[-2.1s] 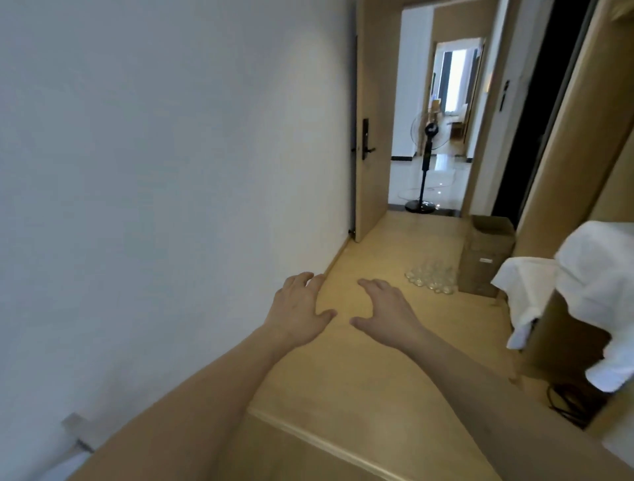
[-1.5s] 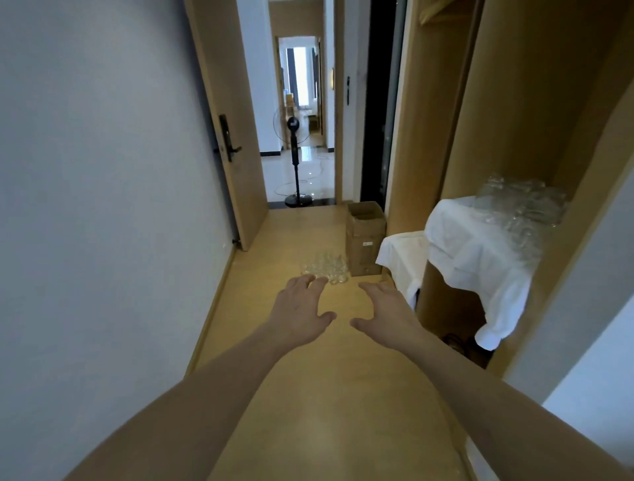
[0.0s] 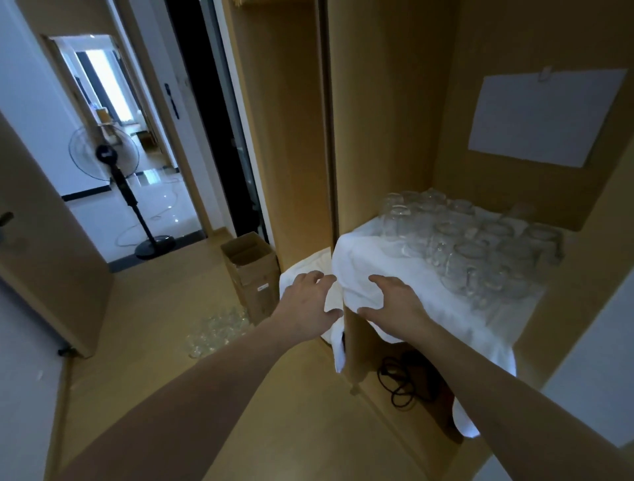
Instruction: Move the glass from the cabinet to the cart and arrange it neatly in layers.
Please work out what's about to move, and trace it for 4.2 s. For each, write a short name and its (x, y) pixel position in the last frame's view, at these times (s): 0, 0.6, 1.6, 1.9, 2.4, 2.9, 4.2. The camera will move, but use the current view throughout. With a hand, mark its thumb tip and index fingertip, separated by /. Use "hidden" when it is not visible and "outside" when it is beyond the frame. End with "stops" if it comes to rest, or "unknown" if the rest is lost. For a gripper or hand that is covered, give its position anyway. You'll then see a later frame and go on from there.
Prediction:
tall clear glass tumbler: (516, 220) (516, 220) (516, 220) (516, 220) (526, 219) (519, 187) (445, 153)
dimpled glass mug with handle: (540, 246) (540, 246) (540, 246) (540, 246) (542, 243) (550, 219) (480, 167)
left hand: (341, 307)/(334, 273) (382, 254)/(381, 230) (462, 208)/(470, 191) (494, 207)/(503, 190) (515, 228)/(541, 204) (520, 197)/(524, 170) (444, 139)/(467, 163)
right hand: (357, 305)/(371, 274) (392, 265)/(410, 248) (469, 221)/(498, 213) (511, 223)/(539, 217) (519, 245)/(549, 232) (518, 213)/(565, 203) (457, 146)/(480, 159)

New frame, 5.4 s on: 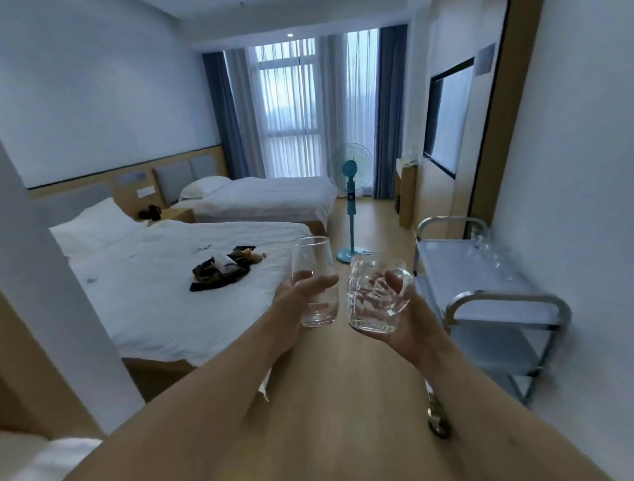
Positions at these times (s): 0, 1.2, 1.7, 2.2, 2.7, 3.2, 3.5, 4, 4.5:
tall clear glass tumbler: (314, 282) (363, 236) (403, 216) (430, 217) (436, 208) (451, 220) (466, 225) (484, 241) (488, 247)
dimpled glass mug with handle: (376, 294) (403, 251) (436, 228) (461, 235) (460, 231) (462, 235) (480, 249) (509, 272) (520, 277)
left hand: (338, 281)/(319, 279) (372, 233)/(369, 237) (414, 214)/(406, 218) (440, 213)/(433, 219) (440, 203)/(440, 212) (454, 214)/(455, 225) (474, 216)/(471, 229) (489, 238)/(488, 242) (492, 243)/(493, 248)
right hand: (379, 276)/(356, 276) (401, 236)/(396, 243) (433, 211)/(433, 222) (466, 222)/(461, 226) (464, 219)/(463, 222) (458, 225)/(465, 232) (473, 236)/(483, 249) (493, 266)/(519, 270) (502, 272)/(532, 275)

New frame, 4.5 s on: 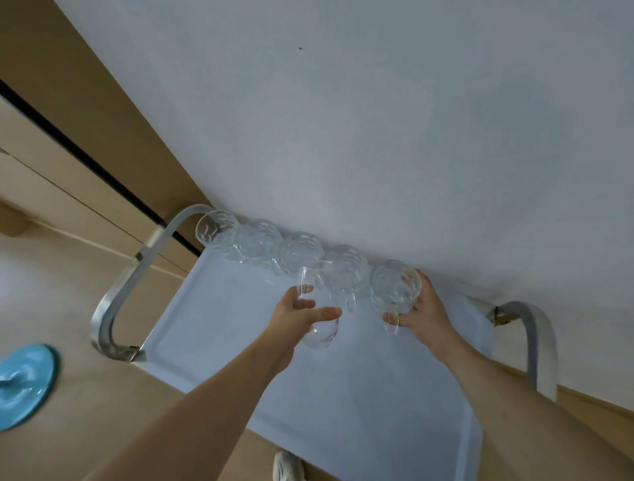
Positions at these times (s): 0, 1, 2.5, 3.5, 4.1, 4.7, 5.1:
tall clear glass tumbler: (319, 304) (271, 311) outside (232, 420) (267, 419) (300, 383) (313, 352)
left hand: (341, 313)/(318, 289) (299, 332)/(296, 294) outside (258, 411)/(243, 378) (288, 417)/(278, 379) (289, 374)/(286, 347) (290, 374)/(288, 349)
right hand: (382, 321)/(402, 273) (373, 363)/(402, 335) outside (276, 414)/(290, 389) (267, 411)/(294, 384) (297, 378)/(320, 364) (312, 345)/(333, 338)

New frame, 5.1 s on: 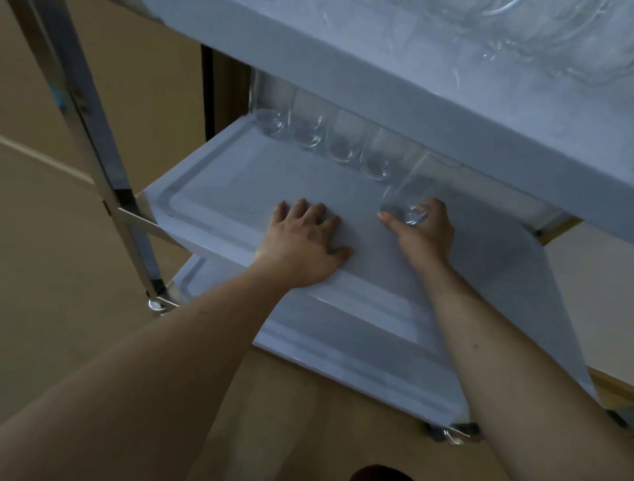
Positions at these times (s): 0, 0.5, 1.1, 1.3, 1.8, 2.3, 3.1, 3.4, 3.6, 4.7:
tall clear glass tumbler: (418, 188) (424, 162) (421, 171) (421, 171) hidden hidden hidden hidden hidden hidden
left hand: (351, 245)/(337, 214) (350, 240)/(337, 213) (353, 243)/(339, 216) (353, 243)/(339, 217) (340, 279)/(331, 251) (596, 141)/(486, 108) unknown
right hand: (379, 214)/(413, 207) (391, 179)/(425, 181) (391, 202)/(444, 198) (389, 225)/(416, 222) (387, 286)/(404, 260) outside/(617, 220) unknown

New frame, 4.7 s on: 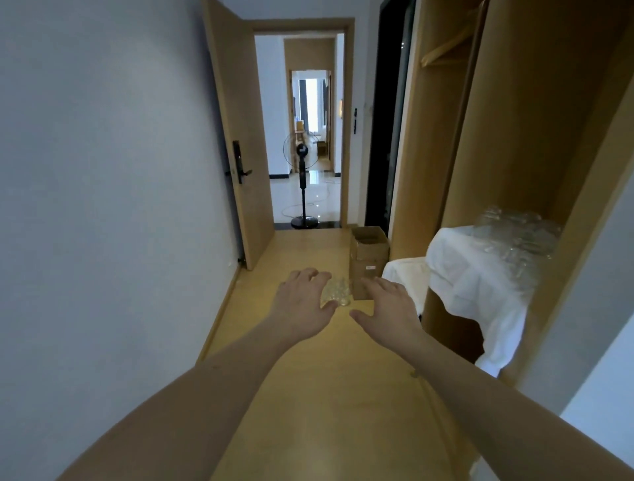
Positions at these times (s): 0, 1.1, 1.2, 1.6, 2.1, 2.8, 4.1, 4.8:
dimpled glass mug with handle: hidden hidden hidden hidden (487, 206) (487, 206) (506, 223) (533, 184)
tall clear glass tumbler: hidden hidden hidden hidden (495, 199) (495, 199) (525, 216) (559, 183)
left hand: (335, 300)/(328, 273) (388, 227)/(392, 213) (394, 222)/(398, 209) (432, 200)/(436, 188) (462, 202)/(468, 193) (468, 194)/(477, 189) (513, 224)/(522, 221) (536, 179)/(532, 175)
right hand: (347, 310)/(360, 281) (400, 240)/(417, 226) (406, 234)/(424, 220) (441, 211)/(460, 199) (468, 215)/(489, 206) (472, 208)/(494, 204) (512, 218)/(525, 215) (548, 176)/(577, 178)

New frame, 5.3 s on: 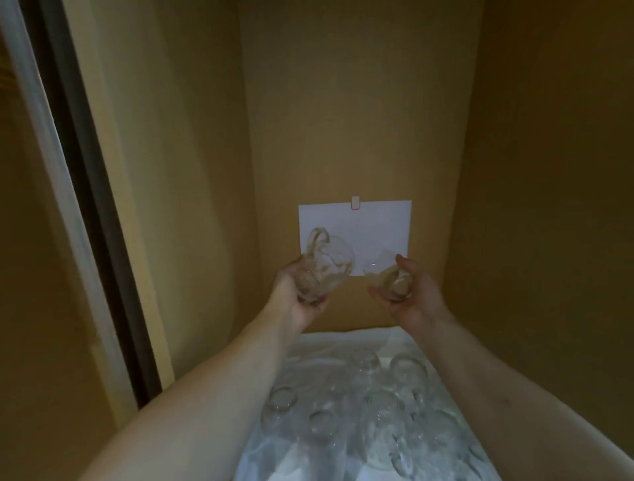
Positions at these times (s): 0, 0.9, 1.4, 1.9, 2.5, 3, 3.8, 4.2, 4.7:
dimpled glass mug with handle: (324, 268) (395, 336) outside hidden hidden hidden hidden hidden hidden
tall clear glass tumbler: (388, 276) (522, 360) outside hidden hidden hidden hidden hidden hidden
left hand: (316, 259)/(320, 265) (405, 337)/(417, 345) outside unknown
right hand: (391, 258)/(389, 260) (529, 349)/(500, 333) outside unknown

